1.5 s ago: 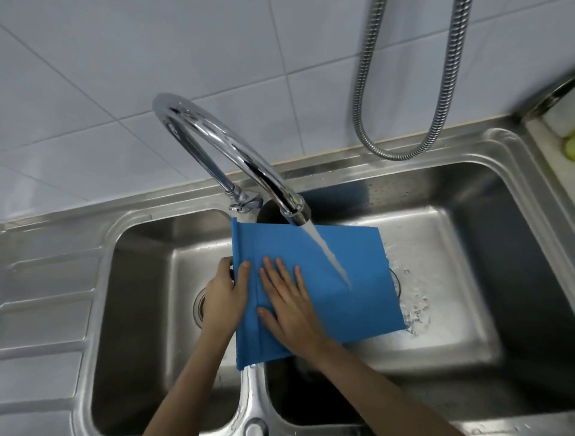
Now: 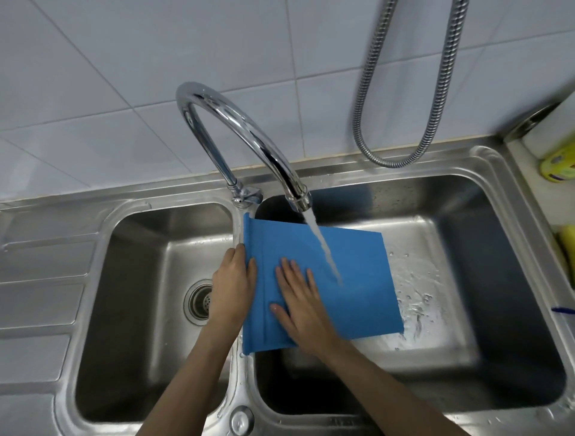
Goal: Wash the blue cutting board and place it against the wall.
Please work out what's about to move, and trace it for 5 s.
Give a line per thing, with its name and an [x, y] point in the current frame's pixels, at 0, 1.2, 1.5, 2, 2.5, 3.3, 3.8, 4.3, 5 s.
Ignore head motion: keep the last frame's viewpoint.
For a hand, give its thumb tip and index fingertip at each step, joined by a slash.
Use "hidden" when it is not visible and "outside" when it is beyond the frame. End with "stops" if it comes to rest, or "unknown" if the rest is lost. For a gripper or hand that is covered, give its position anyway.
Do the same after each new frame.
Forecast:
dark blue cloth: [566, 311] [566, 311] [566, 311] [566, 311] [566, 311] outside [316, 340] [258, 320] [380, 304]
chrome faucet handle: [252, 195] [252, 195] [252, 195] [247, 180] stops
left hand: [250, 257]/[246, 254] [247, 263]/[243, 259] [249, 261]/[244, 257] [248, 262]/[242, 252] [253, 276]/[245, 262] [251, 280]/[242, 261] [255, 275]/[248, 258] [251, 272]/[249, 252] [257, 273]/[250, 253]
right hand: [272, 299]/[281, 264] [370, 276]/[368, 284] [291, 199]/[275, 192] [282, 172]/[272, 143] [397, 293]/[399, 268] outside [319, 303]/[324, 300] [255, 310]/[271, 273] [392, 299]/[391, 266]

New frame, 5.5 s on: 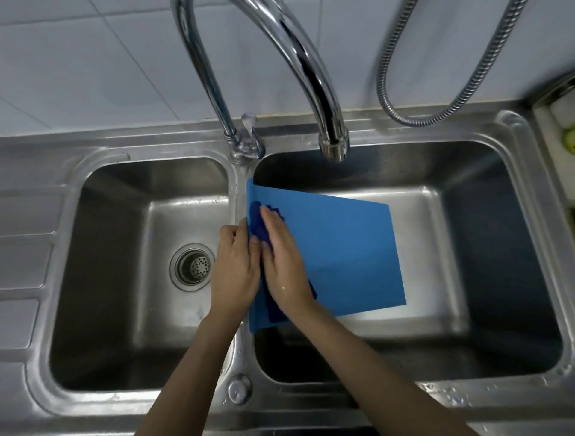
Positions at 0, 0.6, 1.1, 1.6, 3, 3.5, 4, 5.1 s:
blue cutting board: [325, 255] [378, 264] [378, 264] [375, 258] [369, 243] [354, 251] [329, 274] [415, 300]
dark blue cloth: [273, 265] [318, 267] [350, 253] [349, 228] [328, 266] [355, 255] [382, 273] [495, 304]
left hand: [255, 232]/[253, 216] [247, 266]/[253, 242] [296, 261]/[289, 254] [298, 240]/[297, 239] [297, 206]/[296, 210] [281, 221]/[276, 218] [260, 263]/[270, 245] [383, 303]/[364, 269]
right hand: [264, 242]/[268, 208] [314, 258]/[309, 236] [346, 239]/[344, 223] [350, 210]/[354, 191] [314, 262]/[320, 232] [348, 246]/[355, 226] [380, 260]/[384, 248] [474, 258]/[473, 251]

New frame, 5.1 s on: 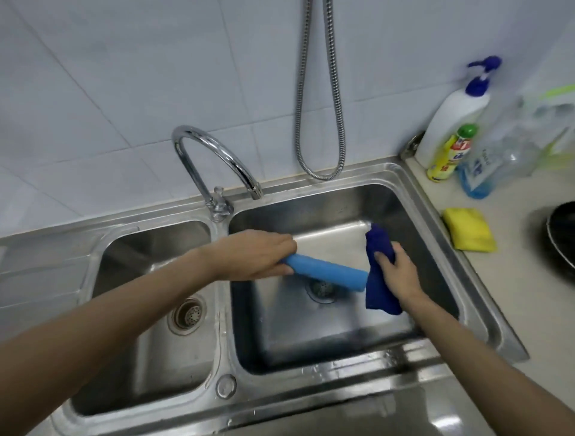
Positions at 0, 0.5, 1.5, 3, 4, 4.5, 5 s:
blue cutting board: [319, 270] [295, 283] [257, 289] [268, 290] stops
dark blue cloth: [380, 272] [384, 285] [258, 300] [252, 288] [234, 288] [320, 291] [261, 285]
left hand: [296, 269]/[287, 257] [270, 252]/[258, 268] [197, 287]/[202, 296] [204, 283]/[206, 297] [207, 282]/[210, 296] stops
right hand: [377, 253]/[377, 249] [387, 260]/[389, 254] [256, 284]/[265, 274] [246, 278]/[255, 270] [228, 277]/[236, 264] [319, 279]/[328, 277] [255, 276]/[262, 263]

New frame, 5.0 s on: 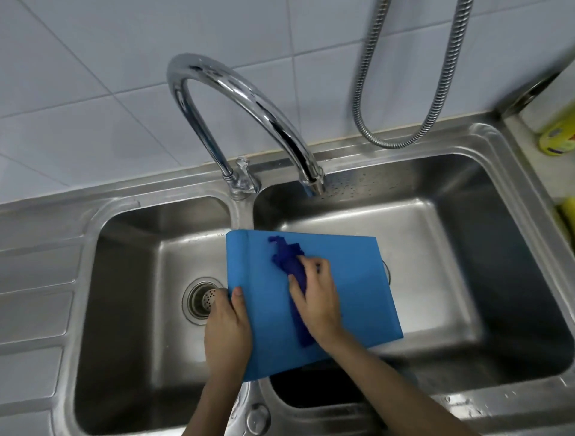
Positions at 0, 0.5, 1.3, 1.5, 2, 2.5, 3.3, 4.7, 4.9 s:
dark blue cloth: [297, 288] [314, 276] [320, 294] [267, 308] [366, 288] [311, 249] [336, 294] [341, 297] [297, 296]
left hand: [235, 288]/[236, 301] [237, 288]/[238, 304] [239, 287]/[239, 304] [238, 289]/[241, 302] [239, 288]/[239, 302] [238, 287]/[239, 300] [236, 288]/[237, 301] [240, 287]/[229, 273] [248, 285]/[227, 270]
right hand: [290, 277]/[297, 258] [310, 264]/[321, 254] [314, 282]/[326, 272] [259, 296]/[269, 277] [365, 276]/[376, 273] [309, 236]/[317, 224] [333, 285]/[345, 273] [336, 284]/[344, 275] [288, 280]/[296, 264]

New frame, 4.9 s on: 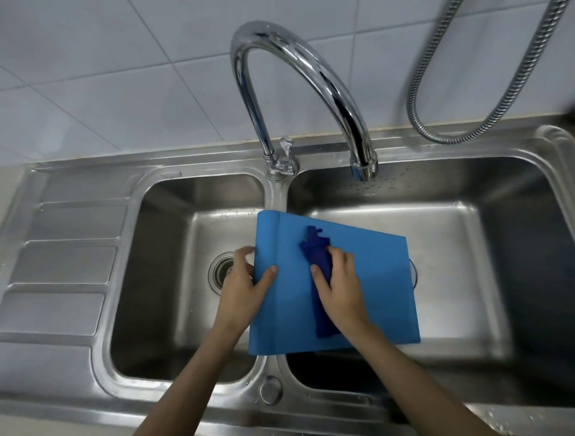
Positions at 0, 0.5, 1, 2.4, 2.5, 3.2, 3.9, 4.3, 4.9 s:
blue cutting board: [334, 286] [334, 278] [335, 279] [414, 245] [454, 254] outside outside outside outside
dark blue cloth: [321, 282] [377, 275] [427, 315] outside stops
left hand: [275, 264]/[257, 247] [289, 289]/[316, 242] [330, 268]/[336, 264] [322, 304]/[333, 305] [378, 321]/[395, 331] unknown
right hand: [314, 266]/[323, 251] [374, 256]/[378, 255] [417, 293]/[421, 292] outside outside unknown

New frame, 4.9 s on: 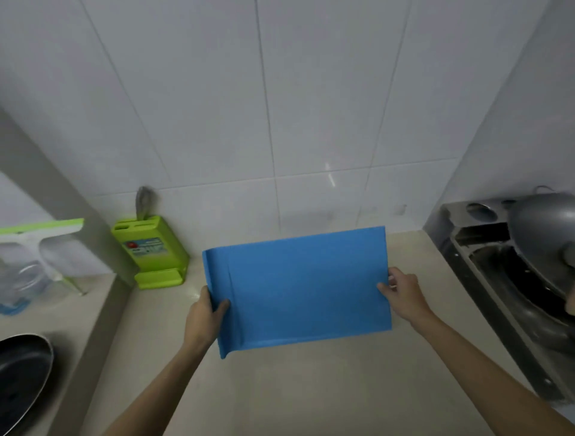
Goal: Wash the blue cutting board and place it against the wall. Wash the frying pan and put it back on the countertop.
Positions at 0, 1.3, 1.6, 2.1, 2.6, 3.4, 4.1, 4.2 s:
blue cutting board: [301, 289] [296, 238] [295, 238] [296, 224] [296, 224] [296, 224] hidden hidden
black frying pan: [20, 379] [20, 379] [20, 379] [20, 379] [20, 379] [4, 392] outside outside
left hand: [225, 300]/[217, 297] [231, 228]/[229, 234] [235, 227]/[231, 229] [231, 276]/[229, 275] [158, 396]/[163, 398] outside outside outside
right hand: [379, 283]/[380, 282] [334, 224]/[347, 213] [335, 223]/[346, 214] [340, 261]/[338, 258] [258, 357]/[251, 358] [36, 391]/[53, 379] outside outside

